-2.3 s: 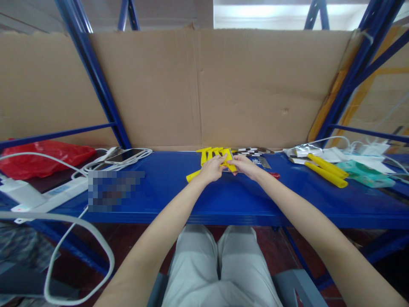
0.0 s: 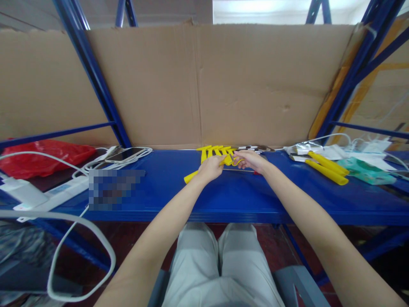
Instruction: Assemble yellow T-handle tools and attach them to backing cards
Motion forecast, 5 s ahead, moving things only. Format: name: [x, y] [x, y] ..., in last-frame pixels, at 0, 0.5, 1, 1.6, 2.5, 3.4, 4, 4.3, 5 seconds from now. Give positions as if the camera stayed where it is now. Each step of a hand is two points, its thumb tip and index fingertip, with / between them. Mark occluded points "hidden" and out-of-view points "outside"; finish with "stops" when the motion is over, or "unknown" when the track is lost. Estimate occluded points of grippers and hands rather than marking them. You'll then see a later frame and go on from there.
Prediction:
yellow T-handle scraper: [207, 170] [207, 169] [207, 169] [206, 168] [206, 169] [195, 155] [204, 172] [208, 174] [209, 174]
left hand: [220, 164]/[226, 156] [220, 163]/[226, 155] [220, 163]/[226, 155] [220, 164]/[226, 156] [220, 164]/[226, 156] [204, 143]/[200, 148] [216, 159]/[216, 158] [223, 162]/[222, 161] [225, 163]/[223, 162]
right hand: [233, 152]/[232, 157] [262, 162]/[260, 159] [263, 162]/[258, 160] [265, 159]/[259, 161] [262, 159]/[259, 162] [261, 159]/[259, 155] [240, 154]/[238, 156] [228, 158]/[229, 161] [227, 159]/[229, 162]

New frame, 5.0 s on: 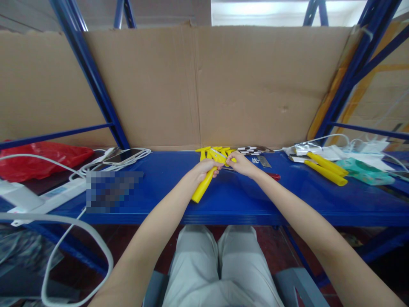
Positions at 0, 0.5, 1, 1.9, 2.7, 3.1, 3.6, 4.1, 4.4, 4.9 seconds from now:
yellow T-handle scraper: [208, 175] [204, 165] [205, 165] stops
left hand: [224, 164]/[222, 163] [219, 157]/[213, 158] [220, 158]/[214, 160] [220, 161]/[217, 163] stops
right hand: [227, 160]/[228, 163] [228, 150]/[229, 153] [226, 153]/[227, 156] [225, 156]/[227, 158] [224, 157]/[227, 157] [224, 159]/[228, 158] [223, 158]/[228, 156] [223, 158]/[226, 153] [225, 161]/[225, 152] [248, 164]/[246, 163]

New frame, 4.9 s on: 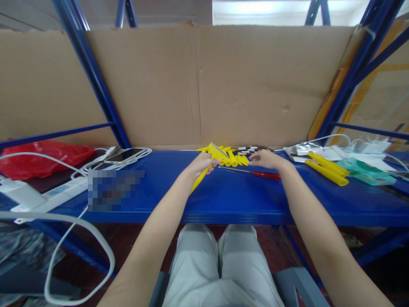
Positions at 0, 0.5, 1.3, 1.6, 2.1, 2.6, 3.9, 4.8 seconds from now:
yellow T-handle scraper: [207, 167] [207, 167] [207, 167] [204, 167] [197, 167] [198, 166] [197, 165] [195, 163]
red-handled screwdriver: [256, 173] [256, 173] [253, 168] [252, 165] [250, 161] [248, 161] [245, 161] [239, 161]
left hand: [220, 162]/[215, 164] [219, 162]/[216, 164] [219, 162]/[216, 163] [216, 161]/[215, 161] [205, 159]/[204, 158] [206, 160]/[204, 159] [204, 160]/[203, 160] [201, 160]/[203, 161]
right hand: [249, 164]/[247, 162] [259, 176]/[261, 175] [255, 170]/[260, 171] [254, 167]/[259, 169] [252, 163]/[257, 164] [251, 163]/[254, 164] [245, 164]/[251, 166] [242, 167]/[246, 165]

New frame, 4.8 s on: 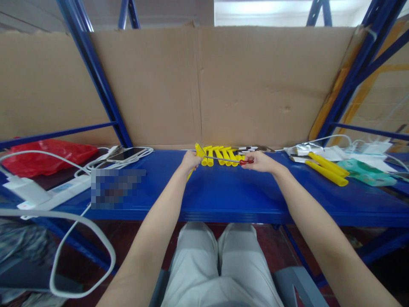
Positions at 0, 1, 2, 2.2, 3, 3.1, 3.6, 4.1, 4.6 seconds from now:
right hand: [242, 166]/[246, 165] [240, 162]/[239, 159] stops

